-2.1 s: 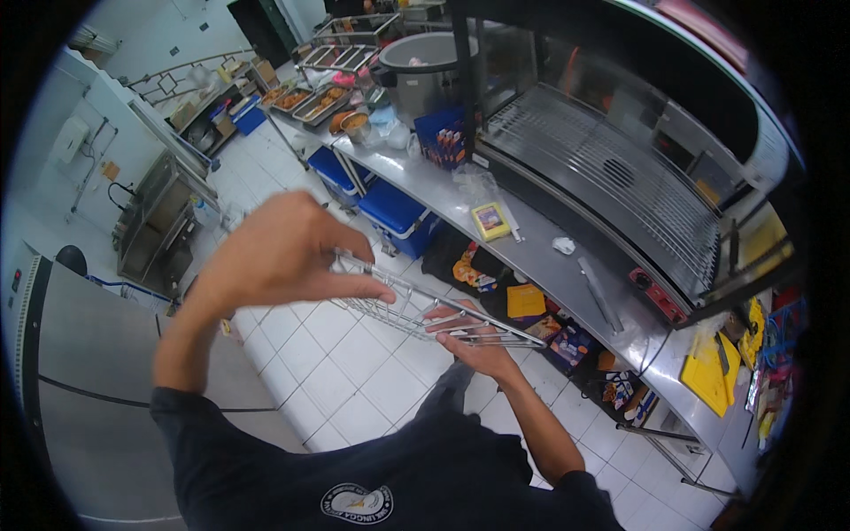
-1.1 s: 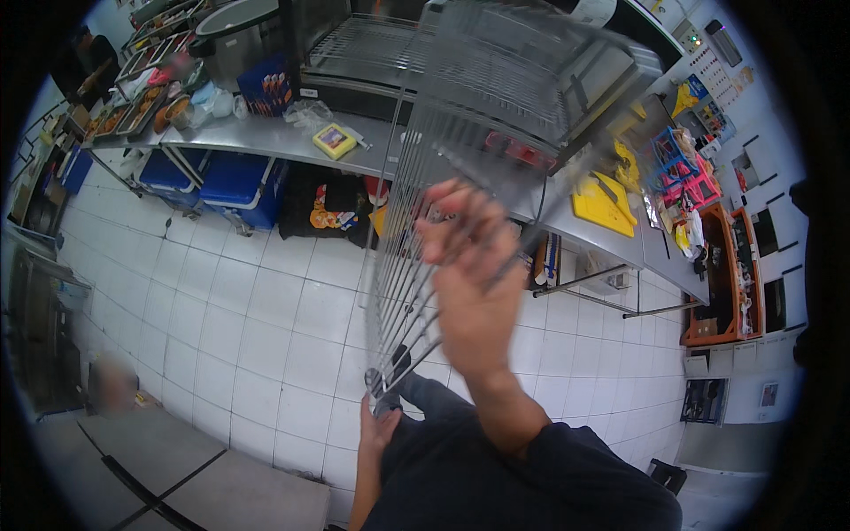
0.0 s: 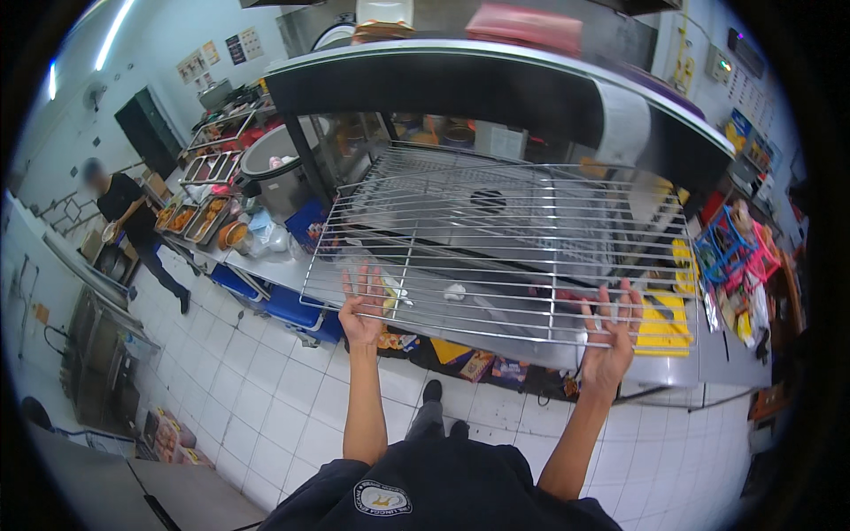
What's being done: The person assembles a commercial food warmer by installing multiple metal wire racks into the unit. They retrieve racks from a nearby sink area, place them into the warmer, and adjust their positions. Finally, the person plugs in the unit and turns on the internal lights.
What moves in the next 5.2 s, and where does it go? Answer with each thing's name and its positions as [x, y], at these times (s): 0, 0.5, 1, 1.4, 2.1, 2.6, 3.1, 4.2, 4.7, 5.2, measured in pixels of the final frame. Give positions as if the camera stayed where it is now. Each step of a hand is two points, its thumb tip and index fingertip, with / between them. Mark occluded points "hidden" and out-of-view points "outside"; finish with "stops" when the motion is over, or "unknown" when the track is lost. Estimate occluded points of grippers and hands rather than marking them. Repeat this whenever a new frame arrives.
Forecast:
metal wire rack: [485, 252] [485, 191] [484, 188] [485, 194] [494, 204] [493, 209] [477, 204] [478, 189] [458, 181] [461, 179]
left hand: [361, 299]/[349, 267] [379, 211]/[370, 189] [395, 188]/[385, 172] [403, 188]/[392, 172] [401, 193]/[390, 178] [399, 190]/[399, 184] [408, 188]/[400, 180] [403, 185]/[393, 186] [408, 263]/[411, 264] [315, 458]/[318, 457]
right hand: [613, 320]/[633, 287] [600, 253]/[616, 232] [594, 230]/[600, 216] [594, 232]/[592, 225] [583, 238]/[579, 235] [583, 239]/[582, 235] [589, 236]/[586, 234] [471, 369]/[468, 372] [454, 344]/[453, 351] [467, 199]/[456, 203]

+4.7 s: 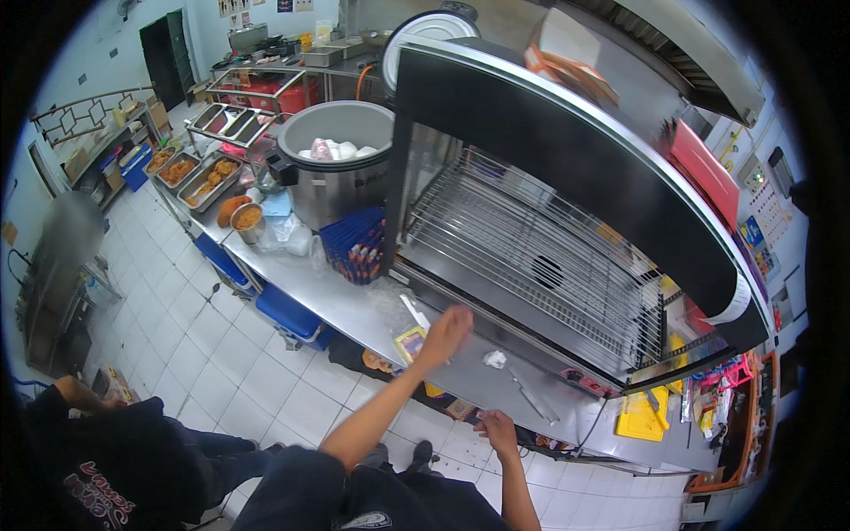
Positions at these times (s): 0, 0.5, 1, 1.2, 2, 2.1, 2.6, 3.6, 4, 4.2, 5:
metal shelf bracket: [417, 315] [417, 315] [417, 315] [417, 315] [417, 315] [417, 315] [424, 319] [430, 278] [449, 268] [449, 271] [557, 288]
left hand: [465, 326]/[464, 324] [292, 479]/[294, 477] [324, 409]/[324, 407] [271, 369]/[273, 371] [219, 360]/[225, 366] [204, 328]/[213, 331] [296, 339]/[302, 341] [438, 305]/[449, 283] [458, 290]/[466, 272] [457, 294]/[462, 274] [563, 284]/[560, 282]
right hand: [486, 412]/[481, 416] [540, 273]/[525, 271] [334, 348]/[332, 354] [304, 353]/[301, 354] [320, 351]/[322, 350] [379, 355]/[381, 360] [429, 329]/[431, 329] [459, 321]/[462, 316] [482, 336]/[485, 333] [488, 327]/[487, 317] [551, 363]/[540, 370]

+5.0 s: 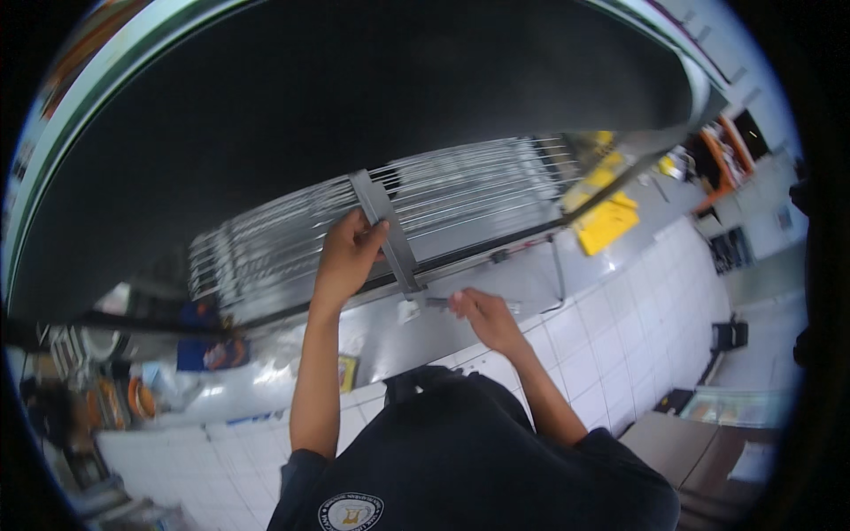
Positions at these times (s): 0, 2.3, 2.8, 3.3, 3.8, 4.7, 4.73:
metal shelf bracket: [385, 231] hidden hidden hidden [582, 115] hidden hidden
metal shelf bracket: [445, 304] [445, 304] [445, 304] [445, 304] [445, 304] [469, 324] [468, 328]
right hand: [457, 297]/[453, 303] [576, 367]/[576, 367] [572, 369]/[571, 369] [571, 367]/[570, 369] [571, 358]/[570, 360] [500, 330]/[502, 330] [500, 336]/[502, 337]

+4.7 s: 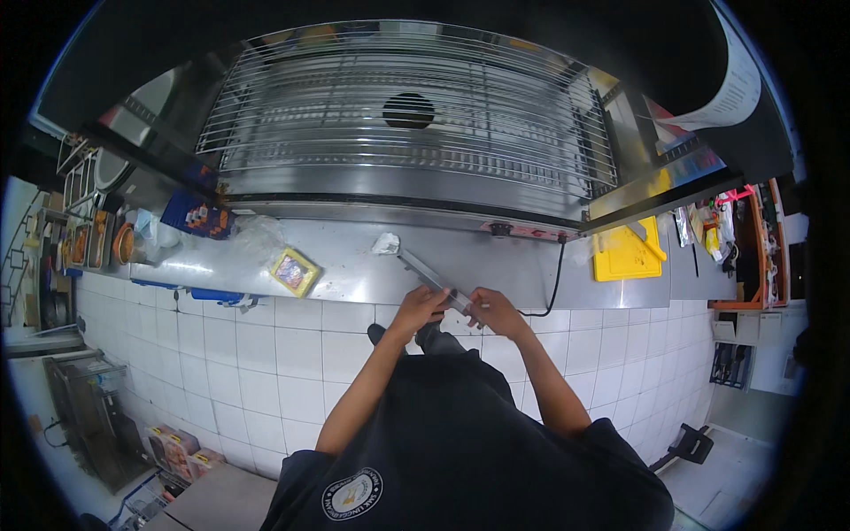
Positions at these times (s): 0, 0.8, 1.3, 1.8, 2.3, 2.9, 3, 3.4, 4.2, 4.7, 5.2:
metal wire rack: hidden hidden hidden hidden hidden hidden hidden hidden [118, 374] [118, 374] [87, 391]
metal shelf bracket: [437, 280] [255, 119] [207, 99] [187, 90] [177, 92] [179, 91] [179, 91] hidden hidden hidden hidden
left hand: [441, 292]/[439, 295] [278, 347]/[264, 333] [312, 393]/[310, 392] [291, 382]/[296, 381] [302, 384]/[309, 385] [290, 391]/[298, 391] [281, 397]/[289, 398] [231, 407]/[233, 406] [173, 411]/[187, 411] [109, 409]/[114, 404] [140, 438]/[144, 437]
right hand: [469, 306]/[471, 309] [249, 125]/[255, 128] [207, 71]/[210, 75] [191, 59]/[192, 63] [184, 59]/[188, 68] [198, 189]/[198, 202] [205, 269]/[208, 275] [338, 372]/[344, 377] [124, 318]/[127, 314] [122, 362]/[132, 355] [80, 377]/[79, 371]

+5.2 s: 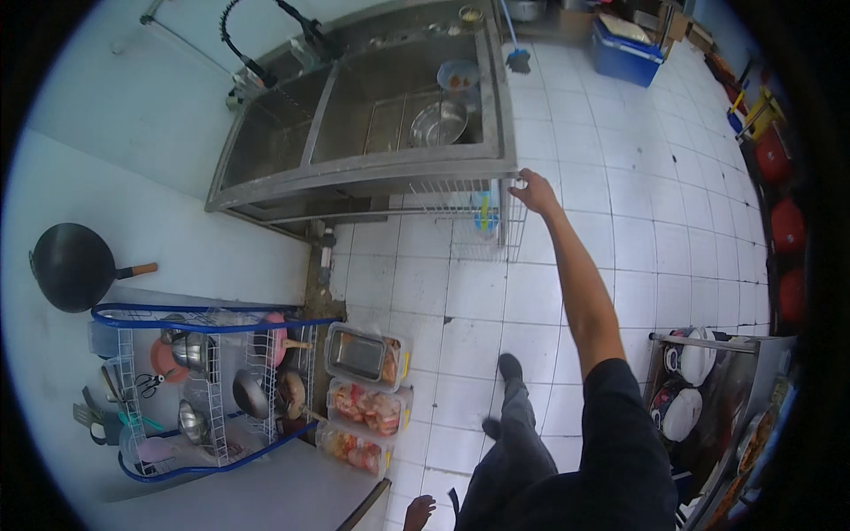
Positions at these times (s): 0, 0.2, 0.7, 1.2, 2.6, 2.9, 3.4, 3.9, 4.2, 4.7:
metal wire rack: [467, 212] [470, 228] [373, 310] hidden hidden hidden hidden hidden hidden hidden
left hand: [425, 499]/[428, 496] [421, 500]/[429, 498] [425, 459]/[430, 458] [460, 431]/[484, 434] unknown
right hand: [509, 195]/[521, 183] [508, 246]/[512, 247] [413, 310]/[426, 310] unknown

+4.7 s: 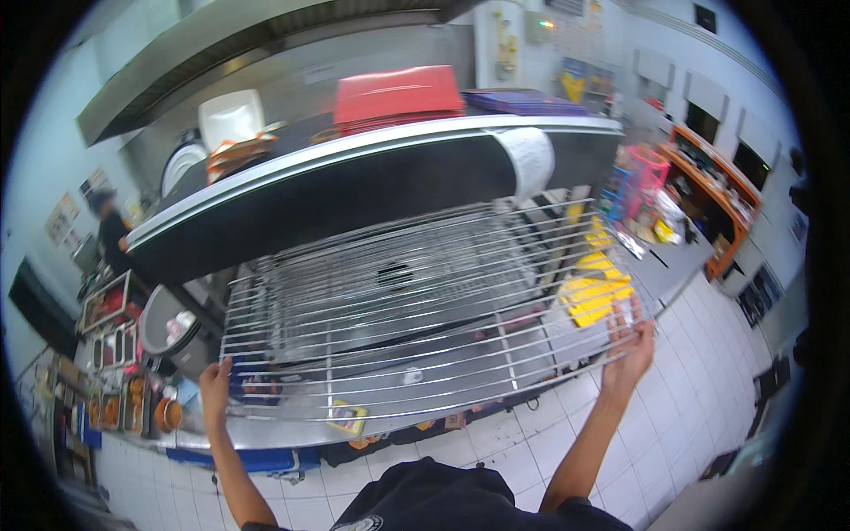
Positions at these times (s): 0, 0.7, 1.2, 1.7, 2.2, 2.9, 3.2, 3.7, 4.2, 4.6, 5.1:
metal wire rack: [414, 319] [412, 316] [420, 314] [415, 309] [389, 296] [403, 281] [401, 267] [401, 254] [367, 262] stops
left hand: [227, 359]/[231, 373] [227, 344]/[231, 353] [235, 374]/[239, 386] [258, 383]/[262, 389] [255, 358]/[257, 362] [239, 357]/[250, 341] [256, 327]/[253, 315] [261, 294]/[248, 278] [272, 293]/[256, 280] [272, 321]/[266, 320] [237, 287]/[235, 279]
right hand: [655, 320]/[641, 323] [656, 330]/[640, 333] [658, 331]/[641, 339] [640, 320]/[627, 313] [588, 258]/[583, 256] [559, 228]/[560, 230] [548, 221]/[549, 224] [528, 222]/[519, 222] [387, 254]/[382, 243] stops

